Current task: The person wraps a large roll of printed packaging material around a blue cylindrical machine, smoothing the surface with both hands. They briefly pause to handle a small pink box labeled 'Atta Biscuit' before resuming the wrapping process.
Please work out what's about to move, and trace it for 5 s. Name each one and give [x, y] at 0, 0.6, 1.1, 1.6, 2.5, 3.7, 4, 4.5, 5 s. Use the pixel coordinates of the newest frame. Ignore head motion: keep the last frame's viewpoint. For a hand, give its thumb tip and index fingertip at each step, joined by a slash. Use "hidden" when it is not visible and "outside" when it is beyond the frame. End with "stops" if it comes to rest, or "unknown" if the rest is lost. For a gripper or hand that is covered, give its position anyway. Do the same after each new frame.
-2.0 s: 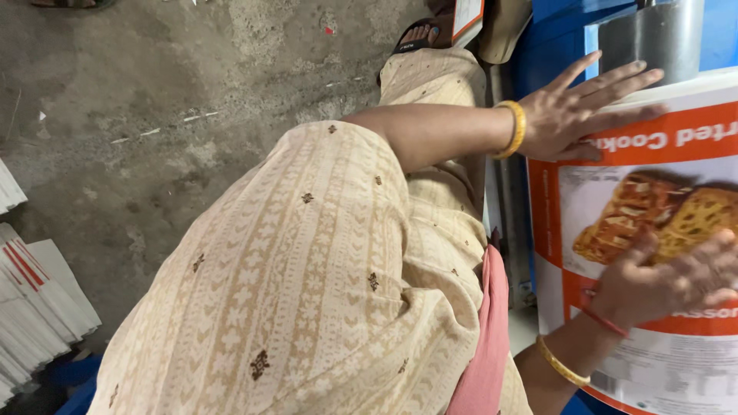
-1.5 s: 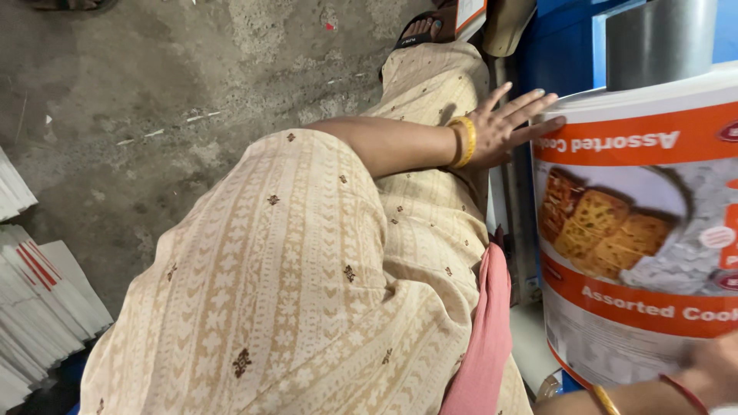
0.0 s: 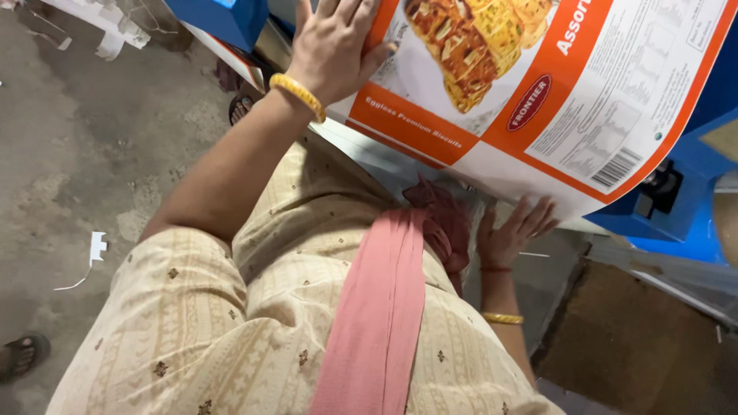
roll of orange and white printed cookie packaging: [513, 92] [505, 106] [517, 102] [525, 91] [555, 88] [481, 91] [480, 89] [457, 59] [513, 109]
left hand: [392, 49]/outside [343, 149]/[347, 100] [343, 167]/[352, 127] [401, 147]/[417, 109] [410, 91]/[432, 32] [334, 154]/[354, 124] [387, 141]/[409, 104] [449, 134]/[474, 90] [441, 99]/[444, 23]
right hand: [495, 202]/[534, 190] [446, 135]/[474, 97] [505, 110]/[534, 76] [548, 137]/[593, 110] [500, 163]/[542, 136] [567, 62]/[614, 32] [543, 112]/[586, 92] [478, 110]/[528, 71] [480, 181]/[511, 157]

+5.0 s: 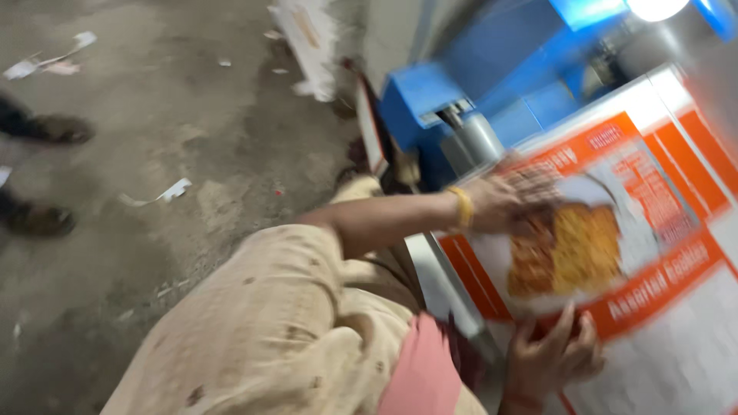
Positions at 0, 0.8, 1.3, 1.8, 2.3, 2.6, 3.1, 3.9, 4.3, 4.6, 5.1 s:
roll of orange and white printed cookie packaging: [588, 271] [551, 267] [543, 269] [568, 243] [604, 272] [623, 294] [584, 223] [588, 246] [598, 237] [587, 234] [592, 244]
left hand: [535, 235]/[561, 189] [439, 235]/[467, 219] [421, 246]/[446, 223] [535, 262]/[568, 241] [604, 231]/[610, 206] [580, 194]/[594, 147] [475, 178]/[493, 130] [439, 222]/[461, 206] [548, 300]/[597, 297] [587, 260]/[626, 242] unknown
right hand: [536, 312]/[570, 306] [689, 339]/[693, 338] unknown

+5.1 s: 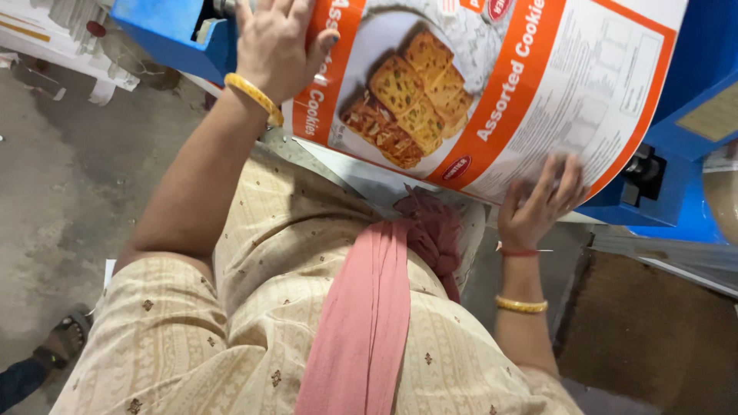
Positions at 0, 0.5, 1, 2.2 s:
roll of orange and white printed cookie packaging: [473, 98] [470, 110] [458, 116] [469, 88]
right hand: [511, 180]/[547, 156] [409, 101]/[425, 47] [552, 56]/[579, 32] [490, 186]/[522, 165]

